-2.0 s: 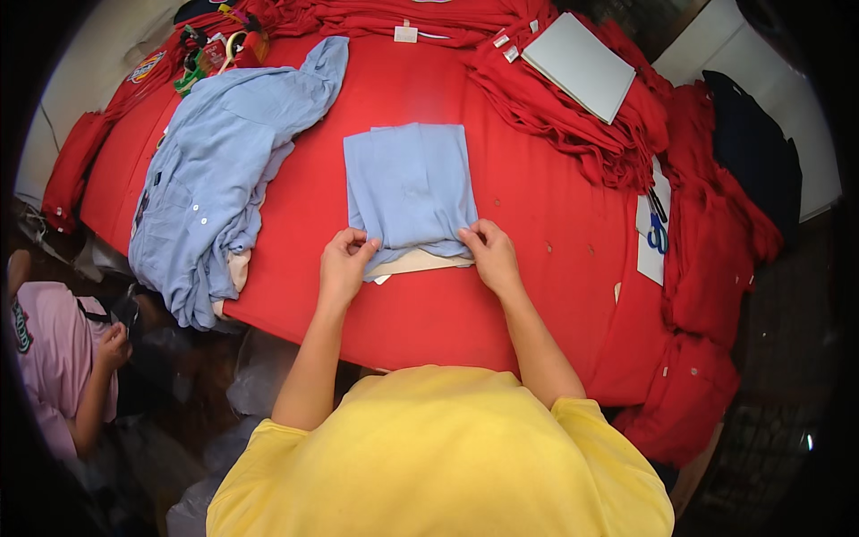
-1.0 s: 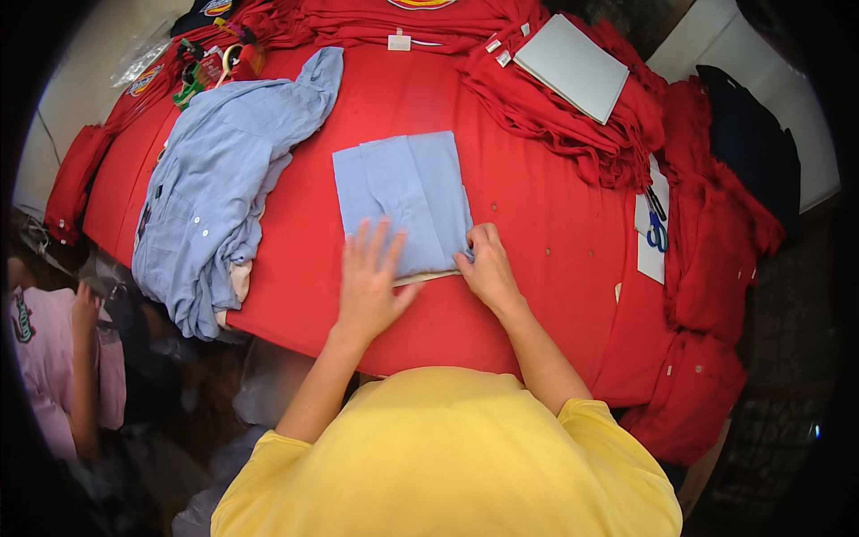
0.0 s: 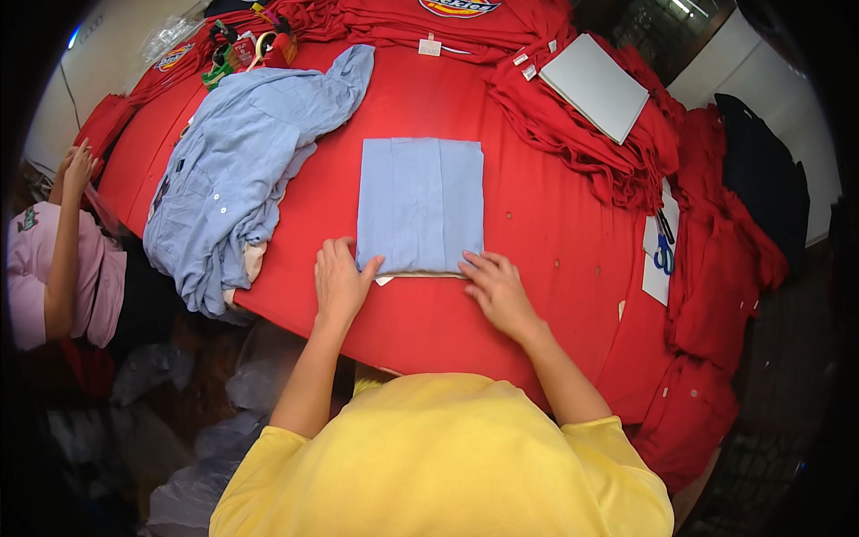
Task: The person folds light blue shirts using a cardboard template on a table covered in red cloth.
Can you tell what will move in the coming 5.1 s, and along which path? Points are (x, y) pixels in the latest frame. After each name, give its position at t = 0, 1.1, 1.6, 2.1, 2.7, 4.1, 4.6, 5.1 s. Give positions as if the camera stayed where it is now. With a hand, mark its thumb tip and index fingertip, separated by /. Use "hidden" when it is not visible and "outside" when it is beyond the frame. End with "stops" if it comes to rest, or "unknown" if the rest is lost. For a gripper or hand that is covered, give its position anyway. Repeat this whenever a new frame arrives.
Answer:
light blue button shirt: (420, 207) (399, 272) (402, 273) (367, 257) (139, 197) hidden hidden (136, 182)
light blue button shirt: (235, 168) (235, 168) (235, 168) (235, 168) (235, 168) (240, 119) (550, 192) (551, 87)
left hand: (373, 261)/(347, 238) (365, 186)/(366, 171) (352, 227)/(342, 227) (331, 183)/(332, 148) (109, 158)/(109, 143) (116, 182)/(114, 169) outside outside
right hand: (474, 283)/(466, 263) (471, 218)/(462, 213) (463, 219)/(457, 203) (446, 210)/(433, 194) (165, 172)/(162, 161) outside unknown

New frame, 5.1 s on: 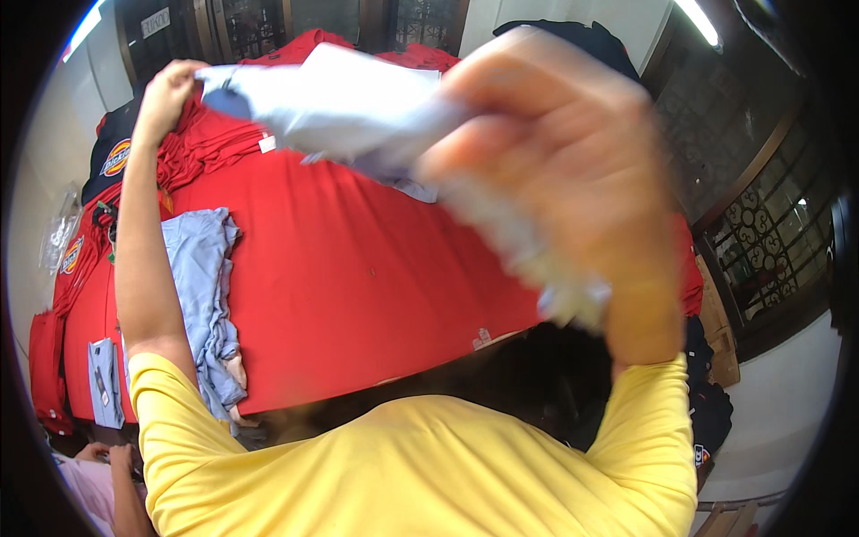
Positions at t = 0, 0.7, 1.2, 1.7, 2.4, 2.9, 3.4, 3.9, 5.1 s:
light blue button shirt: (369, 114) (377, 248) (374, 268) (380, 281) (366, 287) (387, 280) (378, 277) (368, 284) (369, 282)
hang tag: hidden (268, 306) (268, 306) (268, 306) (268, 306) (268, 306) (268, 306) (255, 294) (176, 313)
left hand: (193, 82)/(204, 67) (294, 337)/(281, 345) (275, 379)/(266, 368) (291, 349)/(272, 333) (285, 239)/(272, 226) (295, 230)/(274, 215) (303, 253)/(284, 233) (266, 325)/(253, 301) (147, 311)/(132, 310)
right hand: (467, 140)/(455, 106) (517, 254)/(526, 249) (541, 271)/(543, 272) (491, 258)/(494, 237) (418, 213)/(410, 202) (446, 186)/(443, 170) (452, 176)/(458, 162) (474, 252)/(471, 234) (476, 213)/(477, 188)

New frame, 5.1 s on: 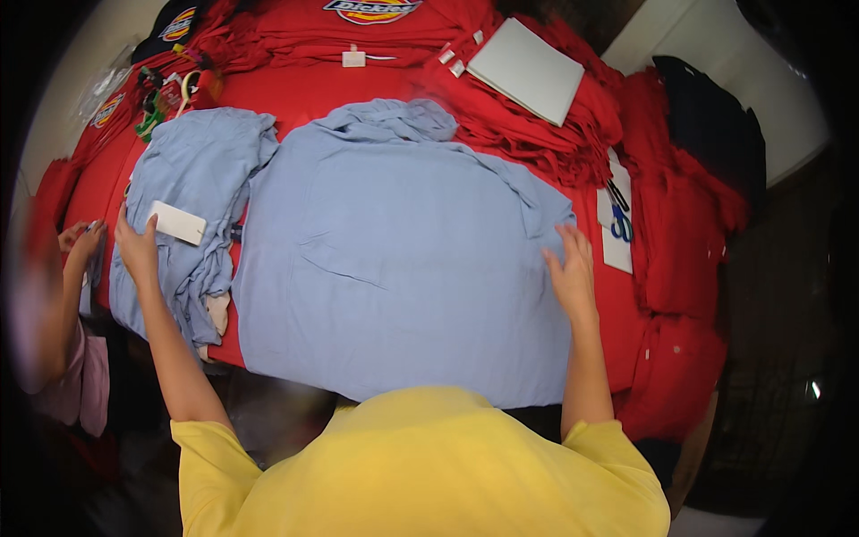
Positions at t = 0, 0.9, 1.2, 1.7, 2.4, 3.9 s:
light blue button shirt: (403, 268) (403, 268) (403, 268) (410, 299) (409, 278) (398, 295)
cardboard template sheet: (526, 70) (523, 73) (340, 177) (316, 238) (312, 239) (250, 236)
hang tag: (177, 223) (195, 221) stops
left hand: (146, 214)/(130, 209) (276, 223)/(269, 202) (247, 281)/(245, 264) (241, 284)/(239, 265) (321, 242)/(285, 219) (287, 253)/(262, 227)
right hand: (548, 253)/(561, 226) (557, 92)/(559, 79) (447, 199)/(448, 189) (386, 244)/(384, 234) (381, 254)/(382, 243) (304, 242)/(283, 216)

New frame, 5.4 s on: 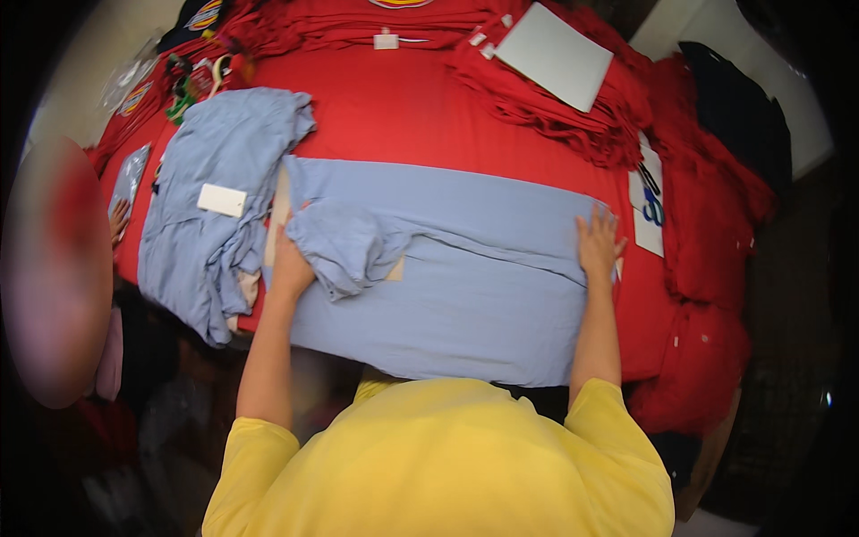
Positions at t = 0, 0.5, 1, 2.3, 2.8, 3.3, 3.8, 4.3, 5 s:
light blue button shirt: (443, 275) (431, 265) (411, 260) (440, 265) (445, 276) (415, 274) (410, 269) (430, 235) (452, 229)
left hand: (329, 249)/(317, 212) (337, 246)/(331, 214) (323, 247)/(326, 215) (315, 218)/(311, 220) (307, 218)/(309, 222) (304, 200)/(320, 220) (304, 184)/(321, 219) (319, 224)/(305, 213) (308, 190)/(302, 177)
right hand: (578, 219)/(596, 203) (600, 220)/(601, 234) (342, 379)/(335, 373) (358, 327)/(359, 314) (558, 256)/(563, 252) (615, 413)/(609, 407) (350, 384)/(363, 386) (489, 320)/(502, 301) (601, 210)/(607, 219)

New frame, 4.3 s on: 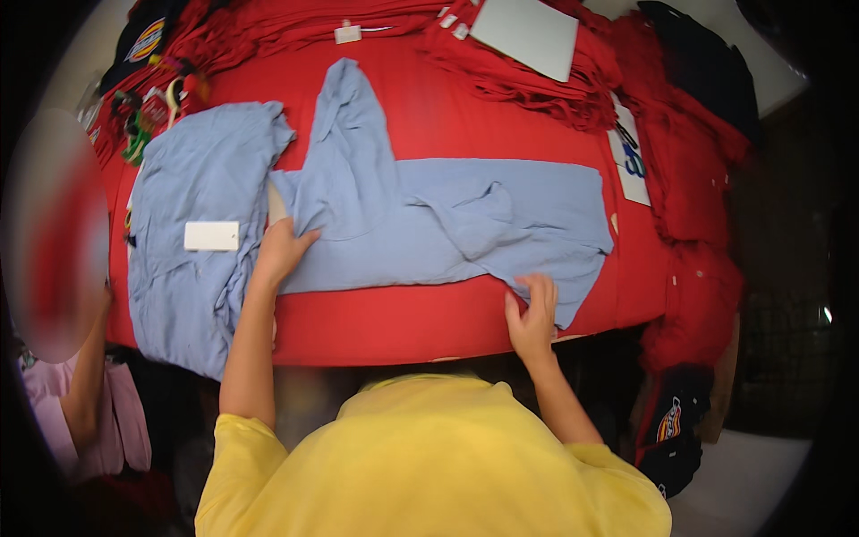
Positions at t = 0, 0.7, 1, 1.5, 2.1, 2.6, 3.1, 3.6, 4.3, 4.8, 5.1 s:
light blue button shirt: (436, 226) (452, 216) (443, 223) (430, 222) (411, 219) (398, 212) (385, 193) (428, 213) (448, 211) (448, 210) (436, 213)
left hand: (316, 238)/(296, 229) (295, 205)/(285, 192) (288, 205)/(275, 203) (300, 200)/(283, 198) (308, 197)/(296, 197) (308, 196)/(296, 197) (303, 213)/(296, 206) (284, 219)/(293, 220) (473, 253)/(484, 227) (473, 232)/(454, 201) (473, 231)/(446, 198)
right hand: (511, 296)/(520, 276) (584, 170)/(591, 178) (584, 180)/(588, 175) (520, 189)/(519, 168) (330, 359)/(328, 350) (346, 97)/(322, 95) (421, 54)/(420, 51) (526, 240)/(516, 238) (580, 215)/(597, 213) (508, 212)/(505, 194) (545, 217)/(538, 204)

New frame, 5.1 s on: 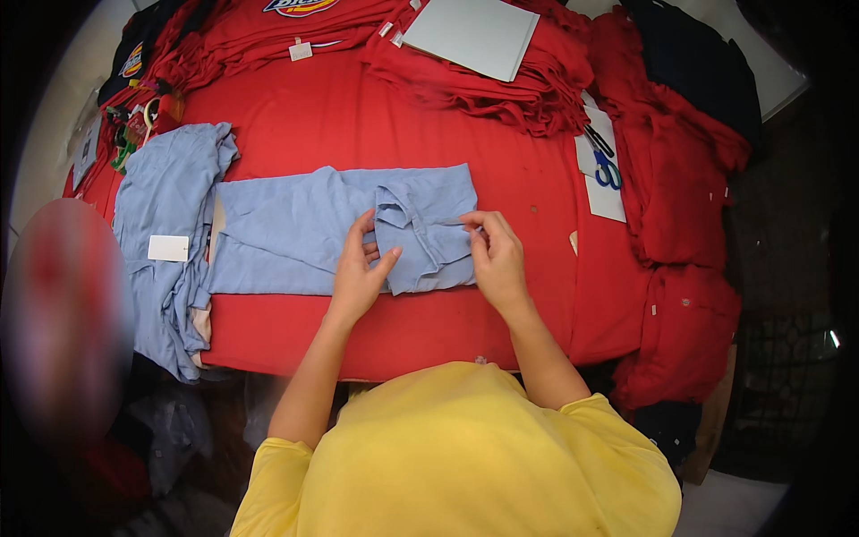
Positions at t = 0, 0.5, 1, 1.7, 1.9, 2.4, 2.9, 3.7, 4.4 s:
light blue button shirt: (349, 231) (357, 230) (354, 233) (353, 236) (347, 236) (344, 230) (349, 233) (294, 230) (274, 234)
hang tag: (168, 247) (168, 247) (168, 247) (168, 247) (168, 247) (168, 247) (168, 247) (168, 247) (170, 275)
left hand: (393, 250)/(370, 215) (366, 191)/(355, 183) (361, 202)/(350, 189) (374, 214)/(364, 197) (370, 229)/(362, 205) (468, 215)/(465, 207) (470, 190)/(458, 183) (318, 206)/(302, 185) (220, 232)/(211, 231)
right hand: (471, 237)/(463, 222) (477, 169)/(503, 145) (516, 335)/(556, 312) (597, 399)/(603, 396) (606, 312)/(603, 302) (469, 234)/(475, 230) (487, 219)/(491, 217) (480, 189)/(436, 184) (319, 238)/(319, 230)

